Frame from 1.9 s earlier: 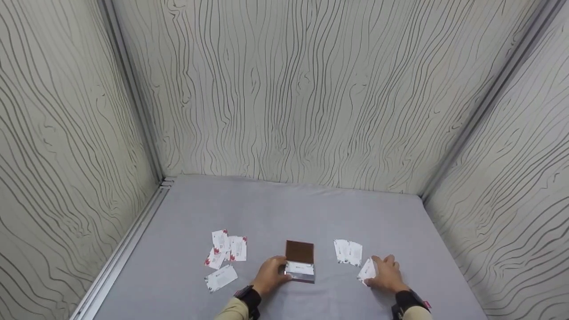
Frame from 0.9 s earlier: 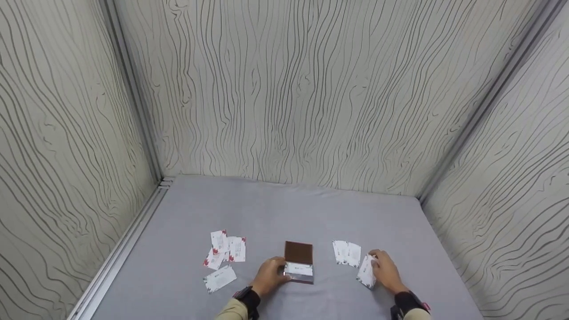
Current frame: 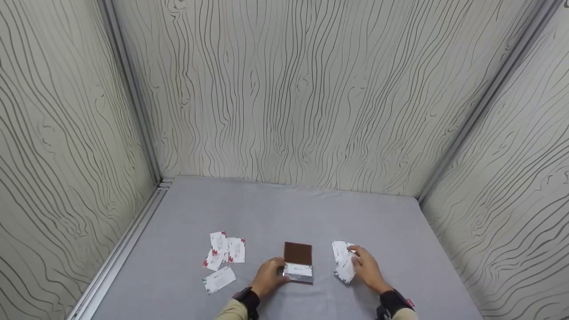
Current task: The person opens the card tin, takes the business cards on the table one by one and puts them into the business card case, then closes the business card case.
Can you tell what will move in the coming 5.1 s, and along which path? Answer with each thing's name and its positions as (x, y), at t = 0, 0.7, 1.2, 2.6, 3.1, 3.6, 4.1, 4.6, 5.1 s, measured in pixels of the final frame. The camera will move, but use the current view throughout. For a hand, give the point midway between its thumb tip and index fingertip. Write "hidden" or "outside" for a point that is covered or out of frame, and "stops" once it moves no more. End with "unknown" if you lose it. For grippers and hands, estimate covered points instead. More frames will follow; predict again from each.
white business card with green corners: (346, 268) (330, 265) (320, 262) (299, 265) (298, 265) (298, 266) stops
right hand: (357, 261) (344, 261) (335, 260) (315, 265) (313, 268) (313, 268) (312, 271) stops

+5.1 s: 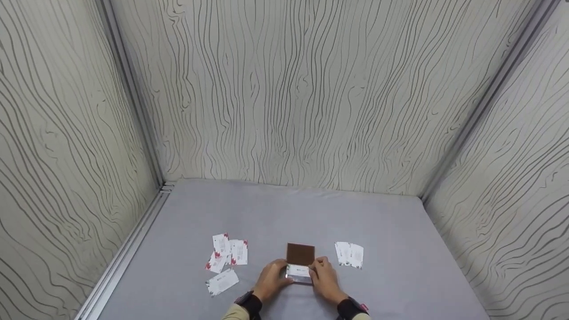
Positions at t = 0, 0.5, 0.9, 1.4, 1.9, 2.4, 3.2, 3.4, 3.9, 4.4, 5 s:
white business card with green corners: (356, 256) (356, 256) (356, 256) (356, 256) (357, 253) (357, 260) (357, 267) (357, 267) (357, 268) (356, 267) (342, 266)
right hand: (317, 277) (316, 276) (325, 269) (349, 264) (361, 263) (360, 266) (362, 270) (362, 270) (365, 261) (363, 261) (351, 258)

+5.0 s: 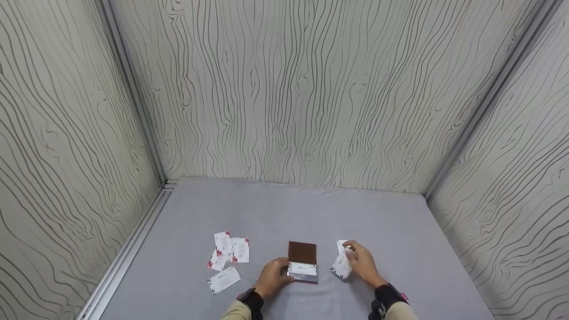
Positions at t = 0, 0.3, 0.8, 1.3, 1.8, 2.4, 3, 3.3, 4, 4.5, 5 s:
white business card with green corners: (343, 264) (338, 262) (329, 259) (324, 259) (315, 259) (306, 263) (303, 265) stops
right hand: (352, 256) (348, 256) (341, 255) (336, 255) (329, 255) (324, 263) (317, 268) (316, 270) stops

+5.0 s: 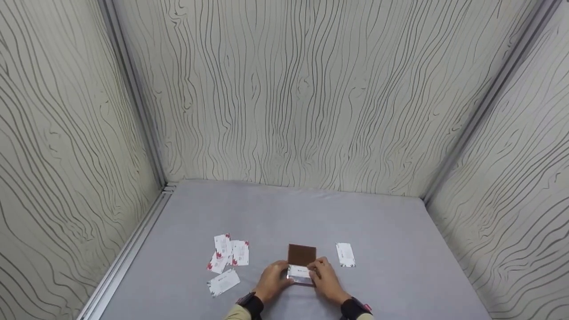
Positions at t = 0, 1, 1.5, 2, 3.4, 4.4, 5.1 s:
white business card with green corners: (345, 254) (344, 253) (343, 256) (343, 259) (339, 255) (331, 254) (322, 256)
right hand: (317, 276) (343, 268) (347, 269) (351, 269) (348, 255) (342, 252) (334, 255)

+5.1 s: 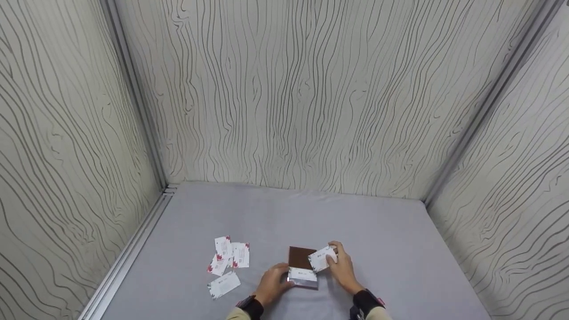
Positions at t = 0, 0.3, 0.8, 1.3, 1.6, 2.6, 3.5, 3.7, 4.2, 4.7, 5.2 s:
white business card with green corners: (323, 259) (318, 264) (310, 266) (306, 267) (305, 267) (303, 273) stops
left hand: (299, 284) (299, 284) (299, 284) (299, 283) (299, 283) (299, 284) (299, 284) (299, 283) (289, 282) (248, 284) (233, 291)
right hand: (335, 257) (331, 264) (324, 268) (320, 271) (318, 269) (315, 277) (321, 282) (322, 283) (320, 286) stops

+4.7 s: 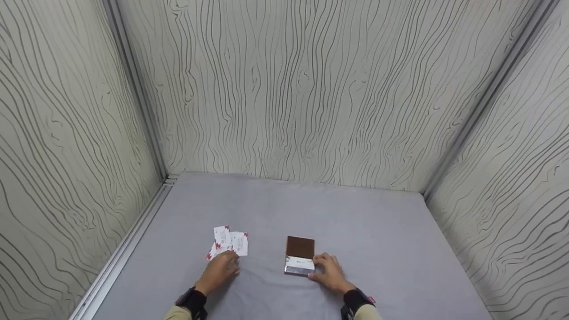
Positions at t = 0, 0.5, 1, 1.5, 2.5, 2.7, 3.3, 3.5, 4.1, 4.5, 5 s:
white business card with green corners: (225, 271) (227, 269) (225, 270) (230, 268) (280, 252) (288, 250) (298, 255) (298, 255) (301, 260) stops
left hand: (246, 271) (232, 278) (228, 279) (235, 269) (279, 256) (286, 256) (298, 259) (298, 259) (301, 264) (300, 266) (299, 269)

